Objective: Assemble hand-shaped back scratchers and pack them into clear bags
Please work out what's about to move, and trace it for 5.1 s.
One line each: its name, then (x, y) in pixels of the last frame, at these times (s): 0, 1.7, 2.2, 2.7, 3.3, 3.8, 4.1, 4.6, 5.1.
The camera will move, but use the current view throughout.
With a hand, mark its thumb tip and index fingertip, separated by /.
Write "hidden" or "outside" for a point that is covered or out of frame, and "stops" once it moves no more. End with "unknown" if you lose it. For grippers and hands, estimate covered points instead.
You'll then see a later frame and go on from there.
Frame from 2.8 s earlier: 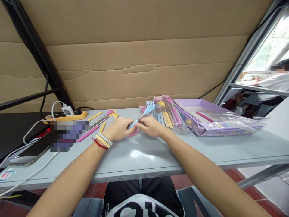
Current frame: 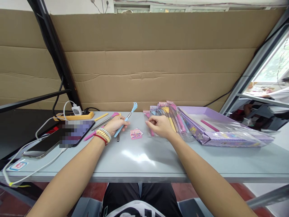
blue hand-shaped back scratcher: (126, 119) (125, 112) (123, 112) (123, 111) (122, 111) (124, 112) (126, 114) (121, 114) (133, 120)
clear plastic bag: hidden hidden hidden hidden (164, 108) (141, 127) (144, 130) (140, 122) (143, 132)
left hand: (131, 124)/(126, 122) (130, 112)/(127, 119) (127, 111)/(125, 118) (127, 110)/(125, 118) (127, 111)/(124, 118) (128, 112)/(124, 119) (130, 113)/(128, 120) (124, 109)/(123, 117) (137, 116)/(135, 123)
right hand: (147, 122)/(150, 127) (189, 109)/(190, 110) unknown

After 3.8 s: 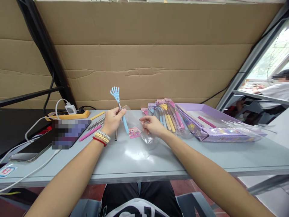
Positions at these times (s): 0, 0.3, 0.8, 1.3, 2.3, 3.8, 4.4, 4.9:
blue hand-shaped back scratcher: (121, 110) (123, 112) (118, 113) (131, 118) (134, 111) (137, 107) (142, 103) (138, 106)
clear plastic bag: (139, 125) (143, 128) (138, 120) (142, 130) (137, 136) (128, 120) (133, 119) (132, 119)
left hand: (126, 110)/(122, 117) (128, 111)/(125, 118) (122, 107)/(120, 116) (136, 113)/(133, 121) (132, 120)/(134, 115) (125, 116)/(127, 118) (126, 112)/(125, 107) (137, 121)/(135, 125)
right hand: (143, 126)/(139, 121) (142, 126)/(140, 121) (143, 122)/(143, 117) (138, 121)/(139, 121) (135, 120)/(135, 124) (136, 117)/(137, 122) (138, 127)/(148, 122) (139, 124)/(147, 124)

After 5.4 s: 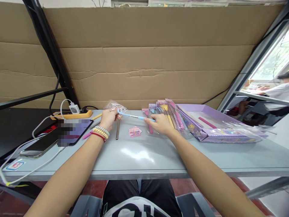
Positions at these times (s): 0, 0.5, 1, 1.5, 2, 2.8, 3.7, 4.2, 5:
blue hand-shaped back scratcher: (137, 117) (139, 114) (138, 113) (130, 113) (128, 113) (126, 115) (122, 111) (127, 111) (129, 112)
clear plastic bag: (115, 108) (112, 106) (121, 106) (116, 103) (117, 109) (122, 110) (119, 108) (124, 107) (125, 108)
left hand: (121, 110)/(120, 112) (117, 102)/(117, 107) (128, 109)/(128, 114) (144, 128)/(140, 130) (125, 104)/(124, 110) (132, 110)/(131, 115) (133, 113)/(131, 115) (140, 122)/(137, 122) (142, 129)/(139, 127)
right hand: (144, 118)/(155, 125) (147, 115)/(157, 125) (146, 115)/(151, 126) (140, 119)/(146, 128) (142, 128)/(138, 119) (138, 137)/(140, 130) (140, 140)/(136, 114) (139, 132)/(141, 131) (139, 131)/(146, 130)

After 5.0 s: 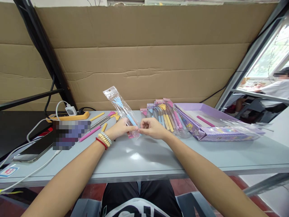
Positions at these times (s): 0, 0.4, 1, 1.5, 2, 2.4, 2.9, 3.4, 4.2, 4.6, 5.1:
blue hand-shaped back scratcher: (126, 113) (126, 113) (126, 113) (128, 114) (130, 116) (132, 115) (134, 115) (144, 109) (129, 100) (132, 103) (134, 105)
clear plastic bag: (122, 108) (123, 108) (123, 108) (125, 111) (128, 113) (129, 113) (131, 112) (148, 102) (131, 94) (136, 97) (139, 99)
left hand: (140, 129)/(137, 128) (140, 132)/(138, 128) (139, 132)/(137, 129) (141, 131)/(133, 133) (140, 125)/(137, 133) (140, 123)/(139, 130) (141, 121)/(137, 130) (142, 130)/(140, 126) (125, 118)/(123, 115) (125, 119)/(125, 115) (125, 120)/(125, 117)
right hand: (137, 132)/(144, 130) (136, 132)/(141, 126) (137, 135)/(141, 134) (135, 132)/(145, 134) (134, 135)/(148, 133) (140, 129)/(150, 129) (142, 127)/(151, 128) (135, 133)/(141, 134) (135, 130)/(136, 126) (134, 135)/(136, 129) (136, 135)/(135, 125)

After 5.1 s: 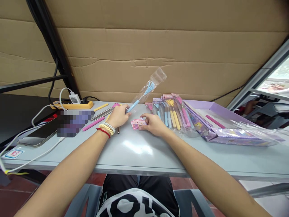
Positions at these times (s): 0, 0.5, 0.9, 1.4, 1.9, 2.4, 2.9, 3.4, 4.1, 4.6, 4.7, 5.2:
blue hand-shaped back scratcher: (140, 98) (141, 98) (142, 103) (143, 107) (144, 109) stops
clear plastic bag: (146, 92) (145, 93) (147, 98) (150, 103) (151, 106) stops
small purple label card: (140, 122) (144, 119) (164, 102) (171, 101) (175, 97) (177, 96) (180, 97) (180, 97) (177, 98) (175, 98) (174, 98) (169, 100)
right hand: (140, 129)/(140, 119) (141, 124)/(144, 119) (163, 103)/(163, 107) (170, 102)/(171, 106) (175, 101)/(177, 105) (176, 99)/(180, 102) (181, 99)/(186, 101) (182, 100)/(187, 100) (174, 100)/(184, 99) (180, 99)/(177, 96) (180, 100)/(175, 96) (174, 103)/(173, 100)

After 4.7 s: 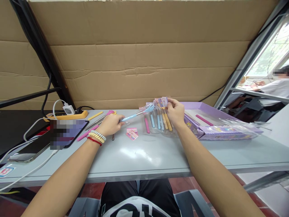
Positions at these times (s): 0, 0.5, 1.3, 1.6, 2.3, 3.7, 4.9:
blue hand-shaped back scratcher: (138, 114) (138, 115) (137, 115) (138, 115) (140, 114) (145, 108) (151, 117)
clear plastic bag: (143, 112) (143, 112) (142, 113) (143, 113) (145, 112) (146, 102) (151, 114)
small purple label card: (164, 102) (159, 104) (160, 105) (159, 104) (163, 101) (149, 80) (148, 102)
left hand: (123, 122)/(124, 121) (123, 123)/(124, 121) (124, 123)/(124, 121) (124, 123)/(125, 121) (127, 124)/(127, 124) (140, 136)/(146, 125) (130, 128)/(135, 122)
right hand: (168, 103)/(164, 99) (164, 106)/(163, 103) (164, 106)/(162, 104) (161, 106)/(162, 104) (164, 101)/(169, 98) (134, 123)/(149, 129) (149, 124)/(156, 128)

